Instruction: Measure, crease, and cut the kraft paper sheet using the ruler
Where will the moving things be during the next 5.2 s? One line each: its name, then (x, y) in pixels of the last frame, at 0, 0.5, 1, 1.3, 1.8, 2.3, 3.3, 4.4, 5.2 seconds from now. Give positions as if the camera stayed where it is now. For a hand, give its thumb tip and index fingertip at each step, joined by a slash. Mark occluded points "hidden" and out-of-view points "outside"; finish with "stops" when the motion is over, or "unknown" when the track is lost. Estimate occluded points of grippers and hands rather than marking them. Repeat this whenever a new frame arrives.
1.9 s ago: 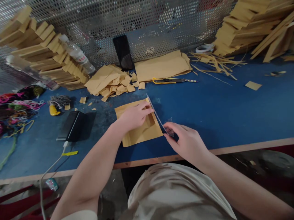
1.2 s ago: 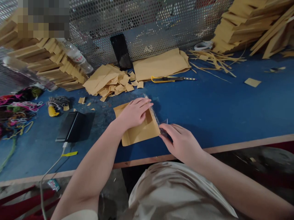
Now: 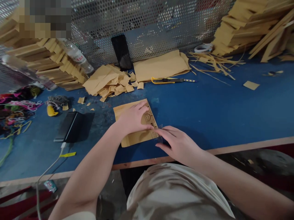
small metal blade: hidden (151, 98) (154, 97) (154, 100) (153, 102) (152, 103) (148, 104) (154, 116) (159, 114)
right hand: (159, 142)/(153, 132) (154, 98)/(147, 98) (154, 101)/(154, 100) (152, 104)/(150, 100) (153, 103)/(149, 101) (150, 103)/(152, 103) (148, 104)/(152, 101) (156, 117)/(162, 120) (159, 113)/(162, 111)

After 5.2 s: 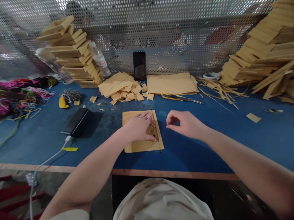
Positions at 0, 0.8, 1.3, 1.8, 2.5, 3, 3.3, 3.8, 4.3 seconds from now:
left hand: (155, 141)/(153, 119) (148, 138)/(149, 116) (148, 137)/(149, 116) (147, 136)/(149, 116) (155, 140)/(154, 117) (154, 140)/(154, 117) (155, 140)/(153, 116) (155, 144)/(154, 117) (155, 144)/(155, 117)
right hand: (167, 126)/(170, 125) (160, 140)/(155, 136) (159, 139)/(158, 135) (161, 140)/(157, 138) (159, 139)/(156, 129) (158, 141)/(155, 129) (158, 139)/(156, 129) stops

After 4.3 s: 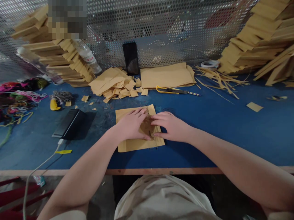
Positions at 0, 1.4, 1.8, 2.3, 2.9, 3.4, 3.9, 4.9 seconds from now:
right hand: (154, 134)/(150, 126) (153, 135)/(150, 126) (153, 135)/(151, 127) (153, 135)/(151, 126) (153, 135)/(151, 127) (157, 111)/(158, 111) (151, 106)/(152, 109) (156, 126)/(158, 129)

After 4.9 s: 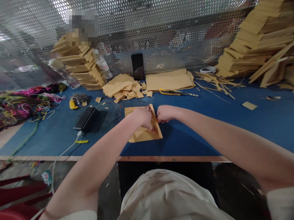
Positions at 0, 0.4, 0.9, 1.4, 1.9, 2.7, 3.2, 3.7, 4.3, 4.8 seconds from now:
clear plastic ruler: (154, 124) (153, 123) (153, 125) (161, 140) (160, 120) (153, 122) stops
small metal blade: hidden hidden hidden hidden hidden hidden hidden (171, 107) (168, 108) (159, 115)
right hand: (160, 121)/(162, 123) (167, 149)/(170, 151) (151, 161)/(154, 147) (177, 172)/(179, 180) (166, 137)/(166, 143) (155, 140)/(154, 138) (161, 122)/(161, 122) (170, 108)/(168, 106) (165, 110)/(162, 109) (157, 116)/(158, 115)

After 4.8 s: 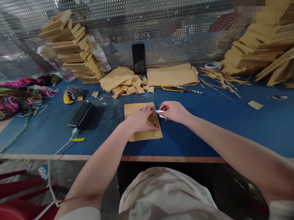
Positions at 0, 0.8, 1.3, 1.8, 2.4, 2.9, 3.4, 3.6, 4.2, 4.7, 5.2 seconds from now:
clear plastic ruler: (154, 122) (155, 122) (155, 122) (154, 122) (154, 122) (154, 122) (154, 123) (154, 123) (153, 123) (148, 122) (146, 121)
small metal blade: (161, 113) (158, 115) (159, 121) (162, 132) (169, 133) (168, 128) (159, 115) (157, 112) (154, 98) hidden hidden
left hand: (157, 131)/(154, 111) (156, 131)/(154, 110) (155, 131)/(155, 111) (156, 130)/(154, 111) (156, 131)/(154, 111) (154, 131)/(154, 112) (156, 132)/(153, 113) (156, 131)/(153, 113) (157, 131)/(153, 111) (148, 129)/(147, 112) (147, 129)/(148, 111)
right hand: (159, 114)/(160, 113) (158, 116)/(162, 116) (160, 121)/(163, 122) (163, 131)/(168, 135) (164, 129)/(168, 130) (165, 129)/(166, 129) (160, 115)/(158, 116) (158, 112)/(157, 112) (154, 96)/(154, 98) (157, 115)/(155, 115) (157, 123)/(160, 123)

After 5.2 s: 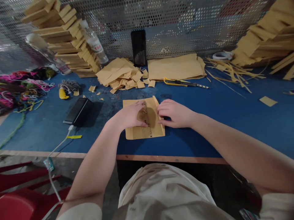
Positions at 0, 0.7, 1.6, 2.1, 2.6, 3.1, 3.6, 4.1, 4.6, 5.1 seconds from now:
clear plastic ruler: (146, 118) (150, 118) (154, 119) stops
left hand: (147, 127)/(147, 108) (153, 128)/(151, 107) (154, 128)/(152, 106) (155, 128)/(153, 106) (155, 128)/(154, 106) (153, 133)/(153, 107) (153, 134)/(153, 108) (153, 134)/(154, 108) (153, 134)/(154, 105) (152, 134)/(153, 105)
right hand: (157, 121)/(161, 121) (162, 117)/(161, 117) (157, 130)/(155, 117) (157, 130)/(155, 117) (157, 130)/(155, 118) (157, 130)/(155, 118) (157, 124)/(155, 116) (157, 125)/(155, 116) (157, 124)/(155, 116) (162, 107)/(159, 103)

